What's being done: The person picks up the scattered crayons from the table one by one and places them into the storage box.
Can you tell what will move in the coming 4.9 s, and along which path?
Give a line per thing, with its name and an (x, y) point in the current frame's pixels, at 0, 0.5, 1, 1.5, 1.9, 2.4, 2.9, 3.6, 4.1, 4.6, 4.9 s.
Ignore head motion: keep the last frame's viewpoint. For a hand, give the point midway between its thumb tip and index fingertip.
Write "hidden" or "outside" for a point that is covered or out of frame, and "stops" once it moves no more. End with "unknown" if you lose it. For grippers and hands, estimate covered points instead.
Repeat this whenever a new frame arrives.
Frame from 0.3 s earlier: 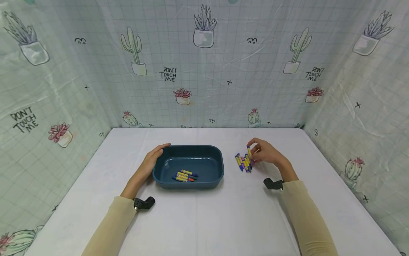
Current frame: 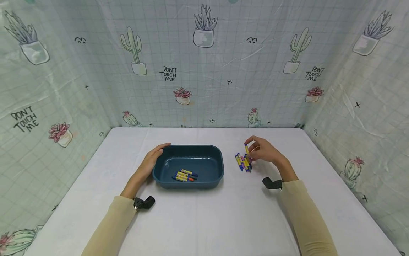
purple crayon with yellow wrapper: (247, 151) (242, 149) (231, 143) (214, 141) (196, 146) (187, 158) (187, 162) (188, 163) (188, 167) stops
right hand: (245, 149) (240, 148) (229, 142) (210, 139) (191, 145) (183, 158) (184, 163) (185, 166) (185, 168) stops

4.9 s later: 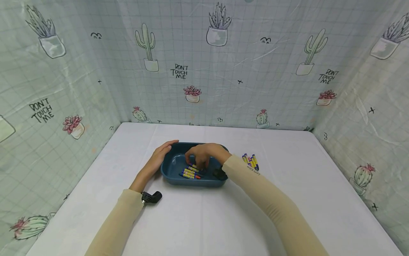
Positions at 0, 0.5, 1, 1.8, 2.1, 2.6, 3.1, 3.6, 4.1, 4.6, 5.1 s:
right hand: (191, 168) (192, 169) (193, 167) (216, 149) (234, 145) (255, 148) (258, 153) (255, 157) stops

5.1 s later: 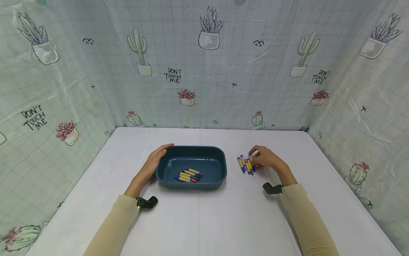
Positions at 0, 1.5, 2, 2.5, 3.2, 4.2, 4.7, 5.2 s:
dark crayon with yellow wrapper: (251, 161) (239, 150) (216, 144) (197, 153) (194, 162) (193, 167) stops
right hand: (249, 158) (235, 148) (213, 144) (193, 152) (188, 161) (188, 169) stops

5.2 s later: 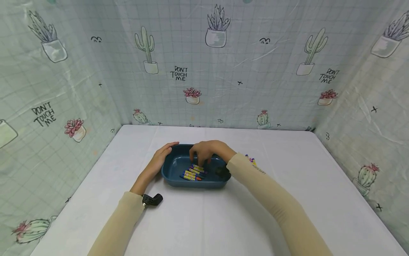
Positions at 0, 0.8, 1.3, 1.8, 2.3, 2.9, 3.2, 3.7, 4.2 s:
right hand: (193, 165) (211, 150) (237, 146) (252, 155) (253, 162) (253, 164) (252, 164) (252, 162) (251, 158)

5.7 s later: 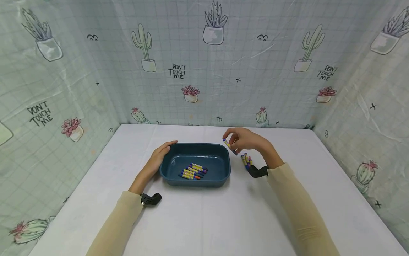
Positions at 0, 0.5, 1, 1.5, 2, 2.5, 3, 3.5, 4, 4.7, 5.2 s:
dark blue crayon with yellow wrapper: (228, 144) (207, 152) (199, 159) (197, 162) stops
right hand: (225, 145) (204, 151) (195, 158) (193, 163) (193, 164) (194, 161) (202, 149) (222, 144) (245, 152) (248, 161) (248, 163)

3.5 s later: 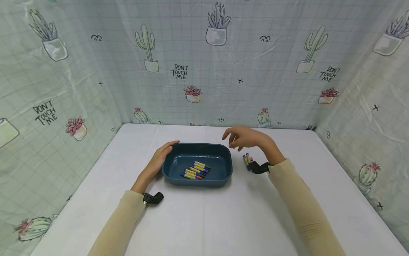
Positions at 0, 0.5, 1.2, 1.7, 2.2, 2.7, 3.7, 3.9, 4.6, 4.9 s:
pink crayon with yellow wrapper: (252, 161) (252, 161) (253, 163) (253, 162) (253, 161) (252, 160) (251, 156) (250, 155) (246, 151) (241, 145)
right hand: (225, 144) (247, 152) (250, 162) (250, 163) (249, 163) (249, 162) (248, 153) (247, 152) (243, 149) (238, 143)

